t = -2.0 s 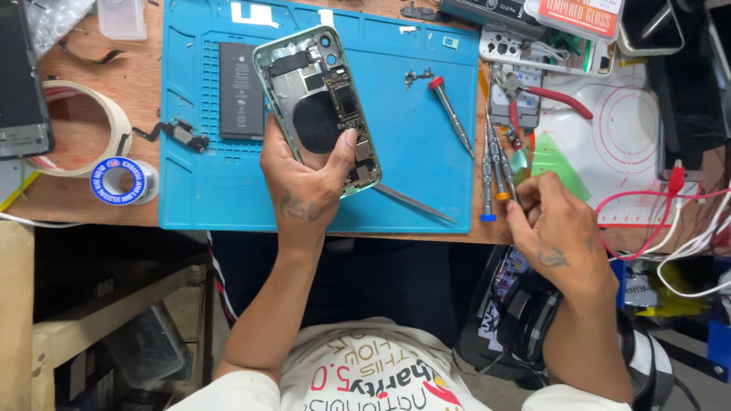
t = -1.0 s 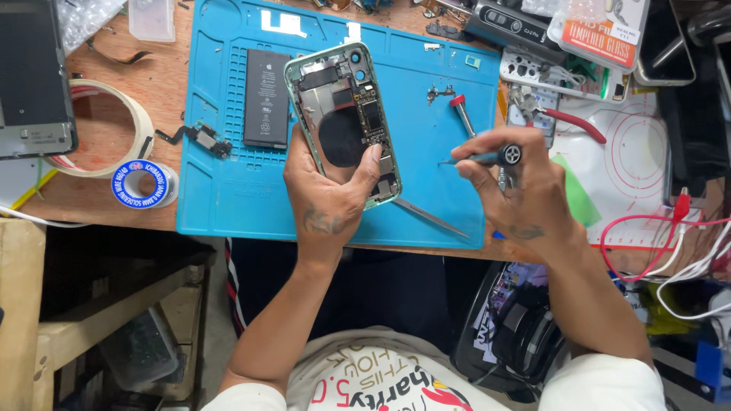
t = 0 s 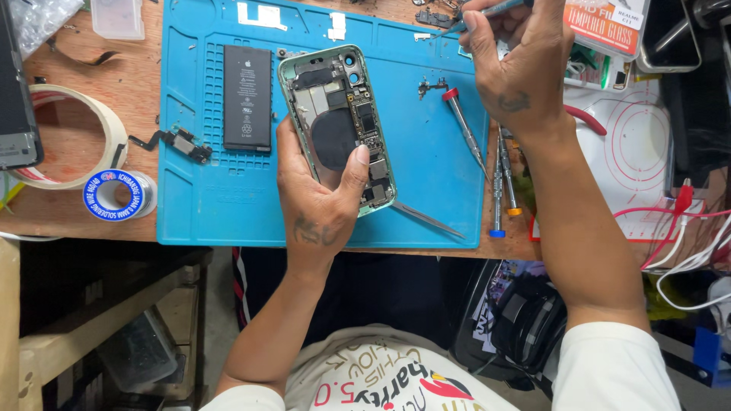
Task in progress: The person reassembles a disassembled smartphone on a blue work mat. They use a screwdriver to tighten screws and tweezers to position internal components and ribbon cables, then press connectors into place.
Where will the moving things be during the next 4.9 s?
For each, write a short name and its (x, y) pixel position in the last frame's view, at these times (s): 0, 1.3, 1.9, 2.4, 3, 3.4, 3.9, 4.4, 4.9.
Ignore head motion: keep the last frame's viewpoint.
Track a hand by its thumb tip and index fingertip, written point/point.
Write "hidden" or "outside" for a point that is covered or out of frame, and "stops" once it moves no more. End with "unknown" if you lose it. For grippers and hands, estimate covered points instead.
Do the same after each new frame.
black-capped precision screwdriver: (495, 11) (498, 87) (461, 120) (459, 120) (460, 130) (435, 165) (435, 157) (441, 165) (442, 165)
left hand: (364, 151)/(331, 112) (349, 162)/(319, 103) (348, 167)/(312, 102) (347, 170)/(308, 99) (349, 170)/(307, 105) (354, 169)/(307, 104) stops
right hand: (475, 15)/outside (491, 92)/(543, 55) (458, 127)/(497, 87) (457, 126)/(493, 87) (458, 136)/(498, 97) (424, 165)/(438, 133) (423, 158)/(451, 120) (433, 155)/(445, 132) (426, 160)/(447, 139)

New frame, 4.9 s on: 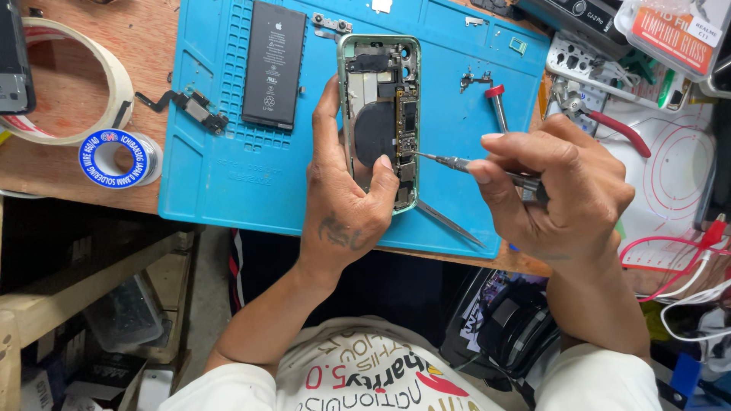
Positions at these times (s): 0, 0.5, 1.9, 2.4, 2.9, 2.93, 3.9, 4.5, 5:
open mint-green smartphone housing: (379, 126) (378, 125) (365, 116) (372, 130) (390, 167) (389, 166) (393, 171) (396, 173) (399, 175)
black-capped precision screwdriver: (488, 171) (487, 173) (458, 183) (471, 194) (473, 195) (473, 195) hidden hidden hidden
left hand: (384, 162)/(340, 72) (384, 160)/(344, 78) (392, 143)/(356, 98) (378, 148)/(368, 120) (398, 137)/(375, 124) (398, 137)/(375, 122) (414, 151)/(383, 113) (414, 158)/(390, 114) (410, 166)/(390, 121)
right hand: (467, 161)/(499, 142) (458, 174)/(508, 148) (442, 192)/(457, 172) (456, 201)/(465, 180) (462, 189)/(473, 157) (458, 185)/(471, 150) (428, 163)/(428, 130) (435, 167)/(433, 137) (433, 173)/(436, 144)

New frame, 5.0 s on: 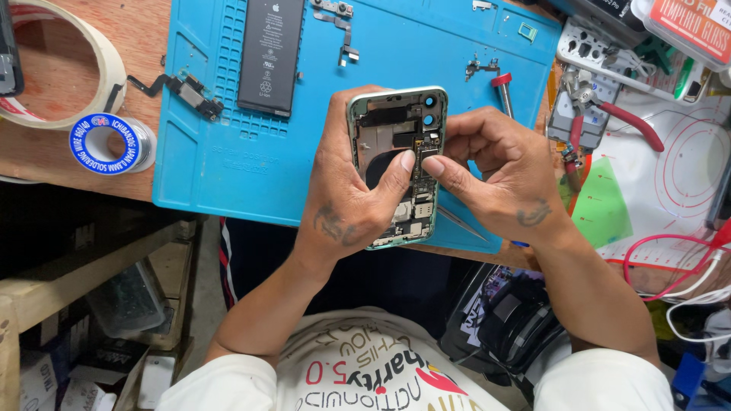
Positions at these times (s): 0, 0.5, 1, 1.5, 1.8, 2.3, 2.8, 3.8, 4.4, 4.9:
open mint-green smartphone housing: (396, 167) (402, 165) (404, 173) (406, 168) (402, 168) (400, 173) (402, 177) stops
left hand: (408, 157)/(388, 109) (399, 177)/(388, 81) (394, 195)/(382, 66) (418, 170)/(408, 104) (421, 153)/(413, 119) (420, 156)/(413, 128) (410, 172)/(409, 135) (407, 144)/(410, 135) stops
right hand: (432, 165)/(436, 134) (434, 159)/(434, 120) (428, 160)/(430, 121) (435, 167)/(448, 136) (437, 167)/(444, 138) (449, 155)/(447, 144) (448, 156)/(449, 147) (447, 158)/(448, 150) (438, 164)/(448, 154) (437, 167)/(451, 157)

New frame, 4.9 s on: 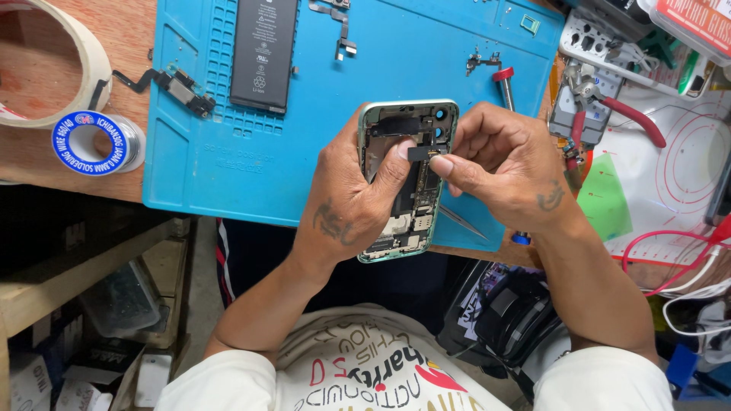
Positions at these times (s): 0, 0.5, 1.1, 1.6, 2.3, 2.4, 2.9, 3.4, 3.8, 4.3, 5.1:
left hand: (409, 144)/(413, 131) (401, 146)/(418, 96) (413, 143)/(417, 133) (411, 136)/(420, 126) (399, 135)/(400, 96) (396, 138)/(397, 92) (399, 157)/(397, 88) (410, 154)/(398, 86) (413, 152)/(399, 92) (411, 150)/(398, 91) (416, 158)/(400, 95)
right hand: (439, 165)/(453, 155) (441, 156)/(438, 145) (441, 157)/(442, 143) (466, 142)/(470, 120) (446, 147)/(475, 118) (436, 145)/(461, 119) (432, 143)/(455, 114) (440, 141)/(458, 110) (438, 143)/(459, 110) (442, 139)/(471, 106) (433, 144)/(467, 109)

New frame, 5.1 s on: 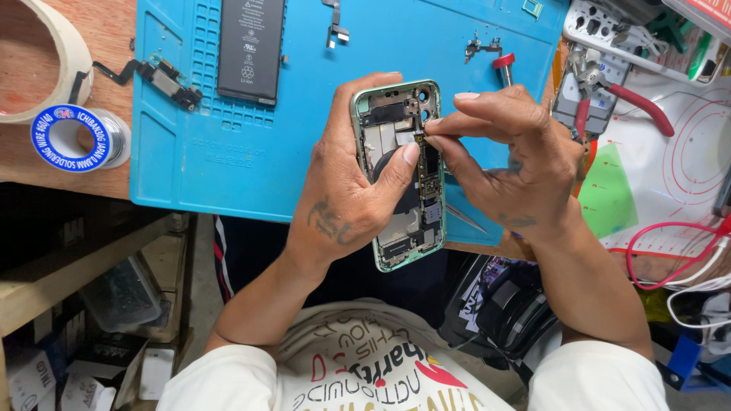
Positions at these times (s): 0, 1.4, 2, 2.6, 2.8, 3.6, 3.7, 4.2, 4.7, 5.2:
left hand: (414, 150)/(397, 84) (419, 151)/(401, 86) (416, 150)/(402, 102) (424, 158)/(407, 100) (388, 148)/(401, 112) (406, 130)/(412, 117) (408, 130)/(411, 119) (408, 139)/(410, 120) (419, 152)/(414, 118) (418, 146)/(412, 118)
right hand: (432, 135)/(467, 98) (433, 136)/(468, 95) (438, 138)/(470, 97) (442, 139)/(460, 107) (442, 136)/(460, 107) (441, 142)/(464, 110) (439, 141)/(463, 109) (440, 139)/(467, 107) (442, 140)/(470, 104) (461, 129)/(484, 95)

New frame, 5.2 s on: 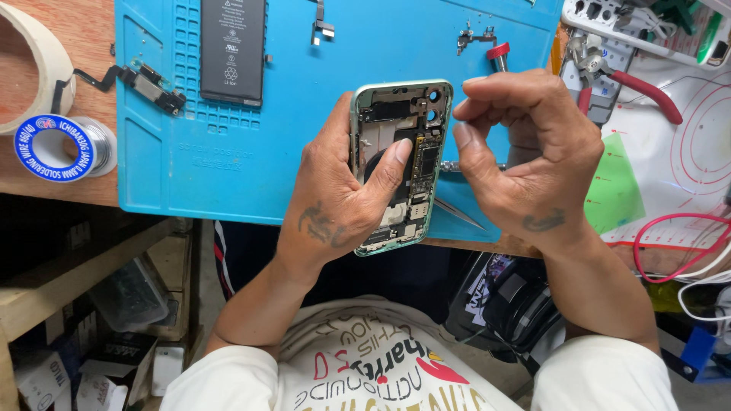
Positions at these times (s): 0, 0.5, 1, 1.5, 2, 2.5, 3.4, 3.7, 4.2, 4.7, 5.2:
left hand: (407, 144)/(401, 115) (408, 145)/(403, 112) (408, 150)/(393, 106) (398, 168)/(387, 90) (395, 162)/(387, 90) (399, 147)/(347, 48) (401, 139)/(396, 131) (397, 142)/(391, 122) (402, 147)/(400, 139) (405, 145)/(410, 139) (400, 148)/(395, 131)
right hand: (453, 125)/(475, 89) (434, 142)/(465, 86) (430, 138)/(450, 112) (428, 131)/(444, 114) (424, 127)/(444, 119) (468, 105)/(484, 83) (443, 174)/(455, 63) (444, 174)/(452, 66) (445, 172)/(450, 68) stops

